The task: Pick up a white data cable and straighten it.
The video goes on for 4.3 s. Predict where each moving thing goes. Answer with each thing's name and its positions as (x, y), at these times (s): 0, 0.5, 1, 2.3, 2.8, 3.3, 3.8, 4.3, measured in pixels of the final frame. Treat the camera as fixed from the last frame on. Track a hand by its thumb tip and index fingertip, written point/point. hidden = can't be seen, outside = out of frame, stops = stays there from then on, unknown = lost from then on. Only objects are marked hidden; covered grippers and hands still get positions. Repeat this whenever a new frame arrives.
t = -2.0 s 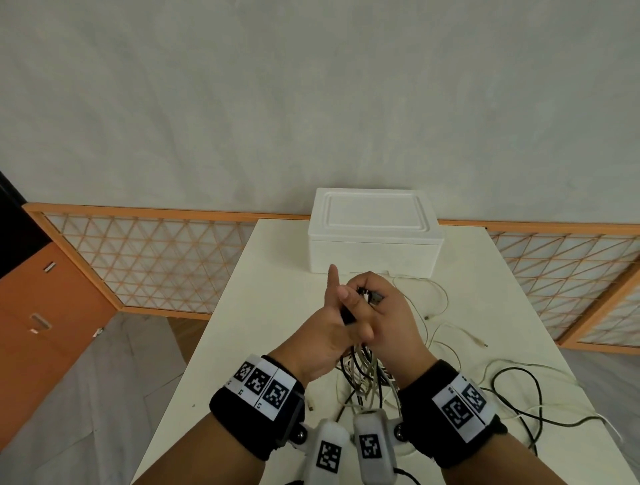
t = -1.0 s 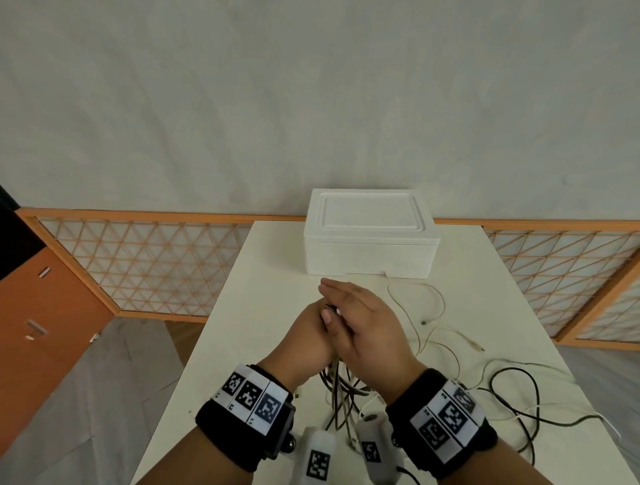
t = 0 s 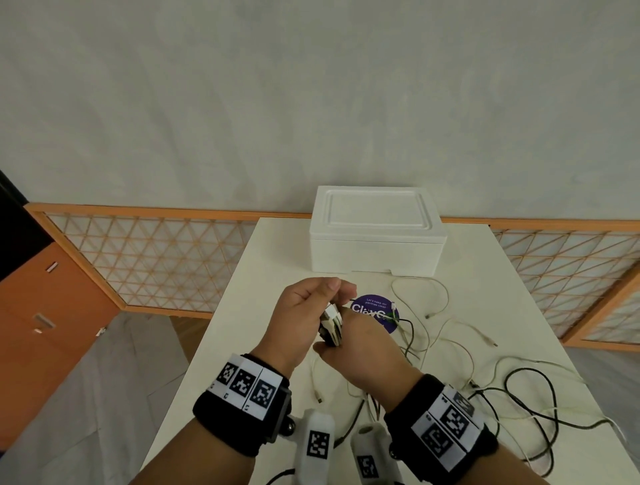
bundle of black and white data cables: (332, 328) (340, 325) (345, 318) (332, 323) (368, 405) (373, 401) (337, 314) (346, 321)
left hand: (337, 278)/(352, 288) (337, 290)/(357, 312) (333, 298)/(343, 278) (328, 287)/(348, 282) (345, 303)/(335, 321) (327, 287)/(318, 310) (344, 329)/(342, 300) (330, 303)/(321, 274)
right hand: (316, 340)/(324, 324) (318, 340)/(316, 315) (318, 350)/(329, 331) (319, 326)/(332, 293) (335, 319)/(332, 327) (311, 344)/(321, 319) (330, 334)/(336, 338) (329, 351)/(347, 344)

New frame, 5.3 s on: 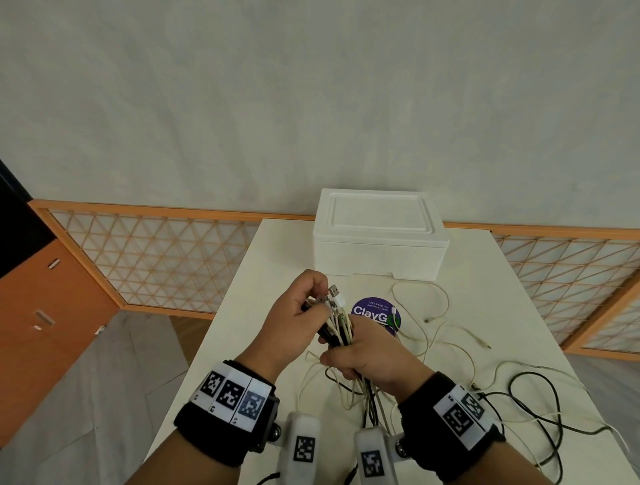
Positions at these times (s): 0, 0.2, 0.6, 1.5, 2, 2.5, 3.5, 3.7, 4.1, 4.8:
left hand: (329, 305)/(326, 301) (338, 305)/(331, 303) (328, 320)/(325, 314) (345, 327)/(343, 325) (342, 327)/(350, 323) (328, 289)/(338, 286) (327, 281)/(348, 289) (332, 277)/(349, 271) (353, 309)/(357, 302) (345, 321)/(345, 314)
right hand: (323, 358)/(325, 345) (323, 358)/(324, 345) (323, 362)/(323, 349) (326, 361)/(326, 349) (327, 364)/(321, 353) (313, 346)/(331, 359) (324, 344)/(328, 355) (322, 343)/(332, 347) (322, 350)/(327, 347) (331, 344)/(342, 342)

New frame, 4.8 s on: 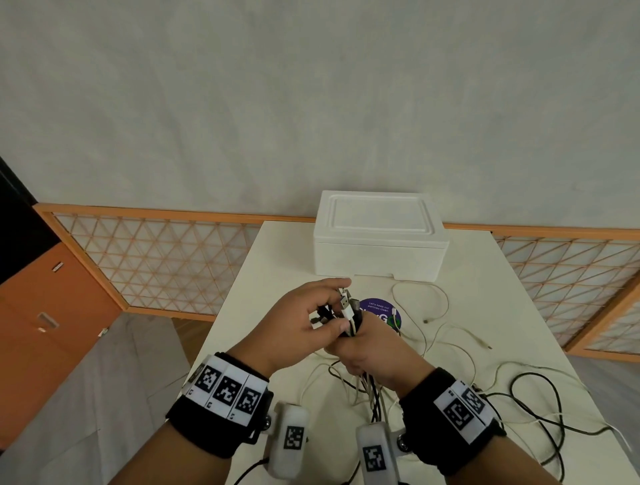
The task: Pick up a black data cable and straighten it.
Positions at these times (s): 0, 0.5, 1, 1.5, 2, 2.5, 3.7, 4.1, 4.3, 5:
bundle of black and white data cables: (349, 318) (341, 322) (345, 323) (350, 312) (355, 314) (351, 314) (339, 320) (377, 390) (368, 383) (306, 323)
left hand: (344, 320)/(344, 313) (331, 305)/(340, 311) (340, 288)/(354, 304) (335, 284)/(332, 270) (349, 313)/(352, 309) (336, 302)/(342, 301) (337, 275)/(358, 292) (355, 294)/(371, 304) (349, 290)/(347, 308) (300, 278)/(319, 297)
right hand: (330, 343)/(341, 341) (326, 349)/(338, 346) (327, 346)/(328, 347) (333, 340)/(343, 333) (333, 339)/(344, 332) (328, 338)/(338, 331) (328, 341)/(331, 342) (336, 331)/(325, 332) (337, 319)/(332, 323) (304, 319)/(306, 292)

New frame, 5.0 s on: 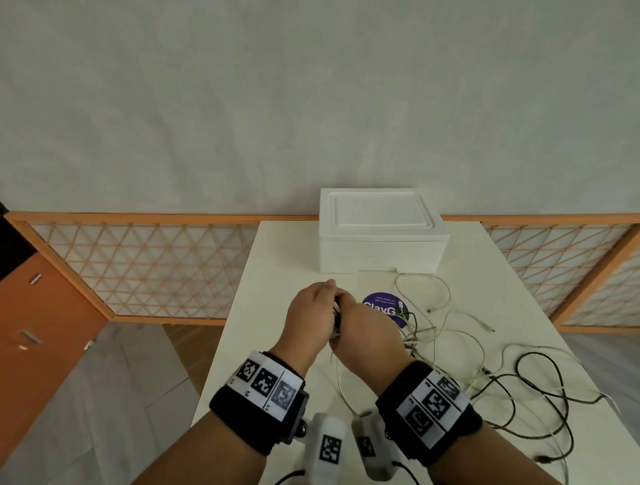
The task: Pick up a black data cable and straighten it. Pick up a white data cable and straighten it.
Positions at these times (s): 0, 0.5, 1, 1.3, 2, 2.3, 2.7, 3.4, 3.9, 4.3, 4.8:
bundle of black and white data cables: (337, 322) (410, 342) (341, 311) (320, 297) (345, 280) (349, 293) (345, 293) (346, 306) (344, 314) (346, 316) (342, 309)
left hand: (328, 279)/(348, 296) (333, 300)/(329, 323) (324, 277)/(319, 272) (361, 293)/(369, 299) (255, 220)/(263, 250) (312, 245)/(322, 272) (336, 250)/(342, 283) (281, 219)/(294, 251) (326, 232)/(360, 244) (334, 234)/(367, 242) (332, 222)/(367, 232)
right hand: (334, 319)/(332, 292) (338, 325)/(337, 330) (339, 319)/(351, 331) (333, 324)/(322, 312) (399, 304)/(417, 308) (345, 305)/(342, 278) (347, 297)/(341, 289) (400, 371)/(383, 333) (336, 289)/(336, 286) (337, 292)/(331, 289) (329, 283)/(331, 285)

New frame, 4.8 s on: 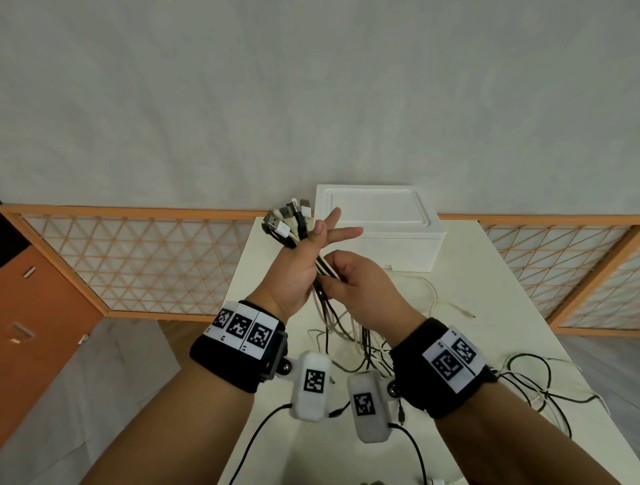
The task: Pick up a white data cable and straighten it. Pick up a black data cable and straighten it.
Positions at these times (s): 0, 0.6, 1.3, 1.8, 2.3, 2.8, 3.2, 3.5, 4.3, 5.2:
bundle of black and white data cables: (330, 305) (340, 310) (335, 294) (315, 296) (317, 274) (321, 252) (335, 225) (350, 223) (333, 193) (309, 173)
left hand: (321, 215)/(357, 226) (333, 229)/(351, 223) (304, 214)/(319, 247) (305, 218)/(297, 251) (266, 228)/(267, 251) (334, 268)/(319, 218) (331, 228)/(335, 212) (328, 219)/(330, 224) (274, 137)/(279, 139) (243, 76)/(241, 76)
right hand: (318, 278)/(320, 280) (325, 285)/(312, 291) (330, 278)/(326, 306) (319, 297)/(332, 319) (327, 284)/(347, 295) (322, 256)/(341, 260) (333, 244)/(326, 227) (358, 259)/(365, 253) (423, 356)/(420, 348) (365, 345)/(376, 318)

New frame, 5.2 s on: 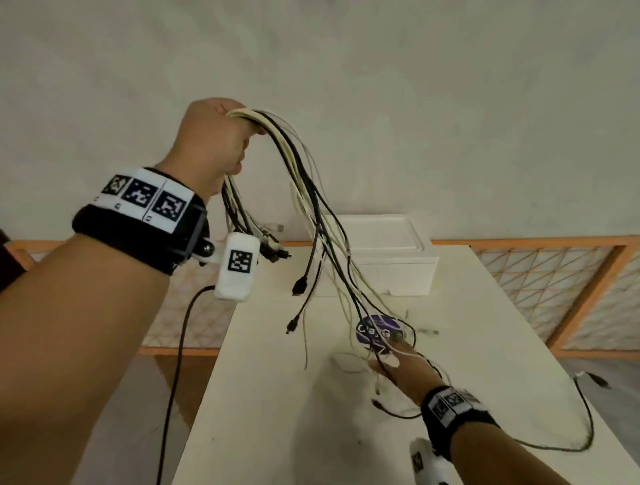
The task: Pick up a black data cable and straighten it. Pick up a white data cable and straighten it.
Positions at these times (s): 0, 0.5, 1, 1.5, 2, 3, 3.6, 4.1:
bundle of black and white data cables: (312, 205) (319, 207) (323, 200) (375, 194) (358, 218) (358, 236) (374, 221) (375, 200)
left hand: (257, 128)/(257, 129) (262, 135)/(253, 138) (271, 139)/(274, 140) (348, 182)/(356, 188) (359, 272)/(344, 256) (321, 184)/(308, 190) (342, 173)/(328, 182) (353, 155)/(341, 161)
right hand: (368, 367)/(377, 341) (433, 421)/(436, 361) (472, 395)/(484, 374) (357, 219)/(383, 170) (373, 227)/(377, 237) (433, 359)/(442, 361) (451, 336)/(439, 318) (389, 288)/(374, 288)

